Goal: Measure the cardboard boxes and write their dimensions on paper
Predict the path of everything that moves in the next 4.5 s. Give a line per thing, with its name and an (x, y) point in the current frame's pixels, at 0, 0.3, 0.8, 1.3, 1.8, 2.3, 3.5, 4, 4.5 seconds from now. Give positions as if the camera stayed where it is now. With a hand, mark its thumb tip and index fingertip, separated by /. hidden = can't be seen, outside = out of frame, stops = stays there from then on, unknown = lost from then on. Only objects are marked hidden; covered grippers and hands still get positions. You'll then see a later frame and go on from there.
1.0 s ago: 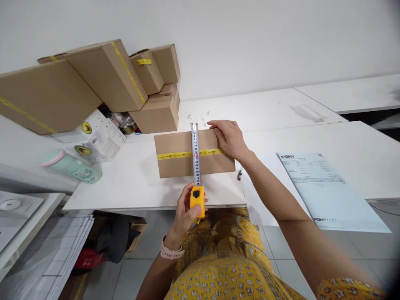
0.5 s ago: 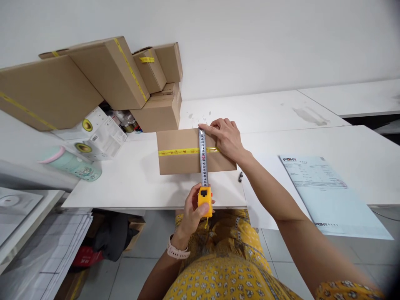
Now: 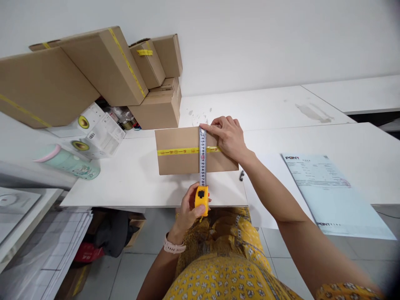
small brown cardboard box with yellow tape: (196, 150) (195, 150) (195, 150) (193, 159) (191, 154) stops
yellow tape measure: (201, 201) (201, 201) (201, 200) (184, 223) (212, 233) (232, 222) (185, 147) stops
black and clear pen: (242, 175) (242, 175) (242, 175) (242, 175) (242, 175) (242, 175) (270, 156) (266, 158) (264, 159)
left hand: (205, 206)/(201, 185) (205, 206)/(201, 185) (205, 205)/(201, 184) (187, 236)/(186, 201) (206, 252)/(214, 214) (229, 232)/(223, 190) (249, 189)/(252, 179) (250, 185)/(246, 171) (250, 185)/(246, 171)
right hand: (213, 131)/(200, 125) (212, 132)/(200, 125) (213, 132)/(200, 126) (206, 158)/(203, 144) (279, 174)/(263, 158) (256, 212)/(250, 200) (252, 152)/(251, 156) (246, 157)/(250, 161) (245, 158)/(250, 163)

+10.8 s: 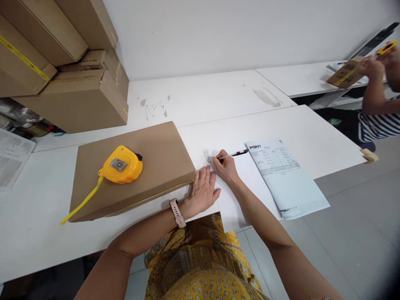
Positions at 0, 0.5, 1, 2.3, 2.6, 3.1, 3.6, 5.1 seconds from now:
yellow tape measure: (122, 165) (122, 165) (122, 165) (140, 162) (97, 163) (35, 182) (48, 179) (168, 224)
black and clear pen: (231, 155) (231, 154) (231, 154) (208, 193) stops
left hand: (220, 188)/(213, 172) (220, 188)/(213, 173) (219, 188)/(213, 173) (101, 201)/(121, 158) (34, 198)/(83, 165) outside/(43, 178) outside/(44, 182) (129, 290)/(155, 248)
right hand: (213, 158)/(218, 162) (214, 158)/(218, 161) (214, 158)/(218, 162) (148, 157)/(152, 182) (142, 127)/(169, 150) (166, 142)/(184, 153) (162, 144)/(174, 158) (121, 135)/(140, 138)

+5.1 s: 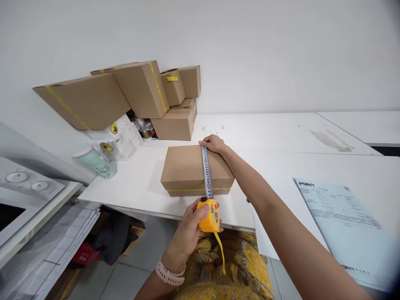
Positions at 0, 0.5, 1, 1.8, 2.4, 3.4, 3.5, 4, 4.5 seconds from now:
small brown cardboard box with yellow tape: (198, 170) (198, 170) (207, 173) (209, 156) (209, 155) (206, 167) (203, 169) (204, 166) (204, 166)
yellow tape measure: (208, 215) (159, 215) (158, 196) (206, 217) (210, 219) (197, 237) (196, 241) (209, 251) (223, 235)
left hand: (209, 207)/(216, 204) (163, 215)/(160, 196) (158, 197)/(164, 182) (213, 222)/(216, 202) (216, 222)/(217, 205) (200, 254)/(208, 216) (200, 261)/(207, 219) (208, 270)/(221, 232) (229, 252)/(217, 201)
right hand: (199, 142)/(208, 147) (241, 138)/(232, 143) (237, 161)/(238, 157) (234, 137)/(230, 138) (232, 137)/(218, 133) (222, 156)/(224, 150) (219, 172)/(221, 164) (307, 191)/(283, 184) (250, 225)/(252, 235)

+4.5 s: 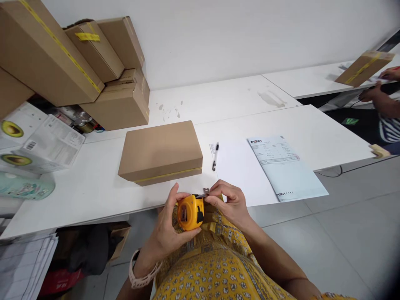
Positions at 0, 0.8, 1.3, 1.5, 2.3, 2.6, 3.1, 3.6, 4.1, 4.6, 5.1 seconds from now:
yellow tape measure: (190, 212) (146, 146) stops
black and clear pen: (216, 157) (216, 157) (242, 141) (229, 141) (233, 142) stops
left hand: (195, 226)/(174, 185) (158, 153)/(147, 138) (227, 186)/(227, 168) (228, 186)/(225, 166) (228, 180)/(223, 162) stops
right hand: (207, 196)/(211, 204) (219, 151)/(215, 150) (230, 136)/(231, 141) (222, 135)/(218, 141) (217, 145)/(218, 147) (216, 147)/(220, 150) stops

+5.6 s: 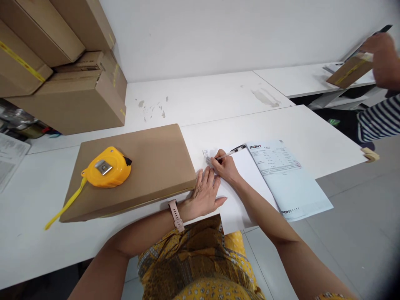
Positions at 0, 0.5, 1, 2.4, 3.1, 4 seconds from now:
black and clear pen: (229, 153) (229, 154) (229, 153) (230, 152) (230, 151) (221, 165)
right hand: (212, 160)/(216, 162) (212, 160)/(216, 162) (212, 159)/(217, 162) (213, 159)/(217, 162) (214, 158)/(218, 161) (217, 156)/(211, 154)

